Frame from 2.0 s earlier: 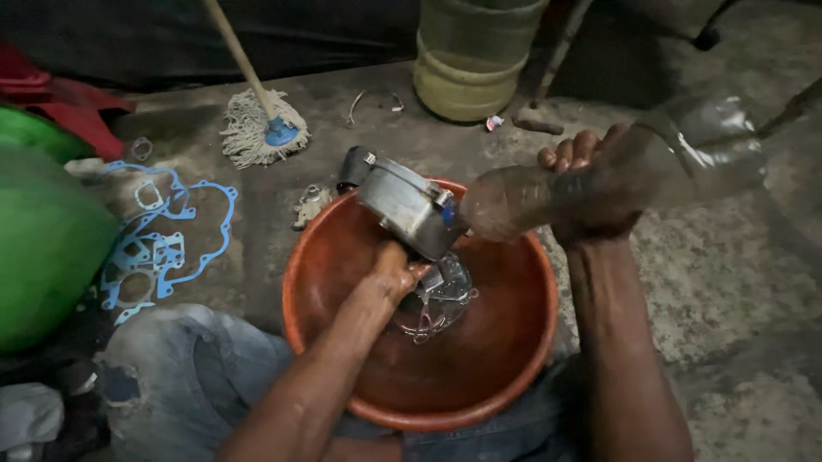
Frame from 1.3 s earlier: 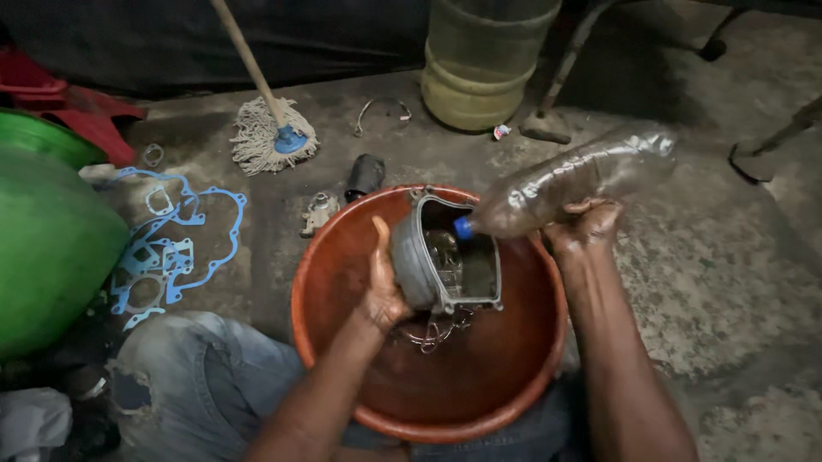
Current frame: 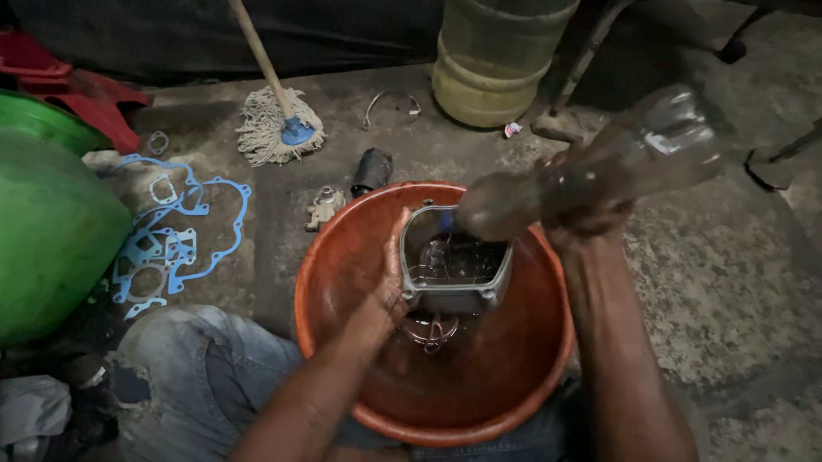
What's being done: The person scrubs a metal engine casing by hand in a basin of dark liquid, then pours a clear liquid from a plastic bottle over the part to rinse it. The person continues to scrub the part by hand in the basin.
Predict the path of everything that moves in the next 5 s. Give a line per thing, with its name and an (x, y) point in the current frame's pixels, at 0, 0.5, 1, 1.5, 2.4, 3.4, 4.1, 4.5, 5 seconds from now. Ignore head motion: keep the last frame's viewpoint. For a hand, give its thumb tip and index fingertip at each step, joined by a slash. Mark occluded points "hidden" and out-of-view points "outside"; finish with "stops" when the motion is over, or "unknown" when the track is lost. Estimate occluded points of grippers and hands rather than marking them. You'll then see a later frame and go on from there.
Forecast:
grey metal engine casing: (455, 261) (456, 282) (451, 268) (450, 259) (446, 257) (462, 273) (445, 262) (471, 274) (457, 267)
clear plastic bottle with blue cap: (588, 173) (570, 185) (582, 178) (548, 191) (566, 188) (602, 176) (573, 186) (559, 186) (591, 173)
left hand: (403, 208)/(450, 218) (418, 221)/(449, 223) (408, 211)/(434, 210) (415, 207)/(433, 209) (416, 205)/(418, 194) (416, 221)/(420, 230) (390, 223)/(403, 237) (421, 228)/(447, 235) (422, 217)/(425, 224)
right hand: (610, 150)/(595, 151) (589, 159)/(571, 163) (603, 151)/(583, 160) (581, 167)/(559, 169) (604, 166)/(587, 169) (639, 165)/(615, 155) (612, 165)/(592, 167) (588, 172)/(570, 169) (625, 160)/(608, 156)

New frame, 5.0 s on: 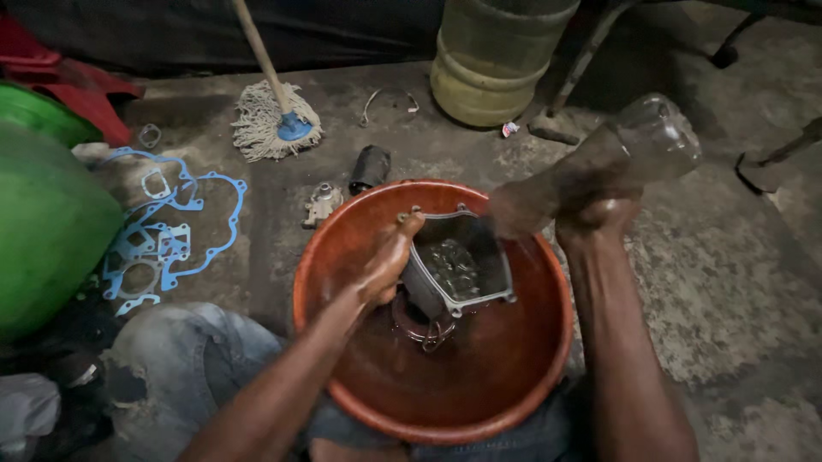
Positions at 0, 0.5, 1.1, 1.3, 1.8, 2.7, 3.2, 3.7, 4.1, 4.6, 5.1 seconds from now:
grey metal engine casing: (455, 263) (446, 246) (434, 237) (427, 243) (429, 236) (509, 205) (485, 190) (471, 186) (465, 202) (707, 269) (671, 279)
clear plastic bottle with blue cap: (593, 169) (606, 181) (591, 194) stops
left hand: (420, 214)/(422, 220) (413, 198)/(401, 181) (401, 192)/(402, 196) (401, 193)/(398, 184) (395, 193)/(393, 194) (512, 261)/(520, 214) (481, 249)/(492, 202) (458, 250)/(469, 206) (469, 206)/(462, 174) (686, 208)/(667, 229) (636, 256)/(626, 261)
right hand: (622, 158)/(605, 154) (621, 197)/(609, 190) (610, 202)/(586, 209) (605, 209)/(584, 212) (606, 223)/(592, 224) (427, 239)/(422, 238) (467, 222)/(472, 210) (475, 249)/(484, 238) (477, 260)/(480, 256) (468, 281)/(466, 274) (472, 263)/(468, 261)

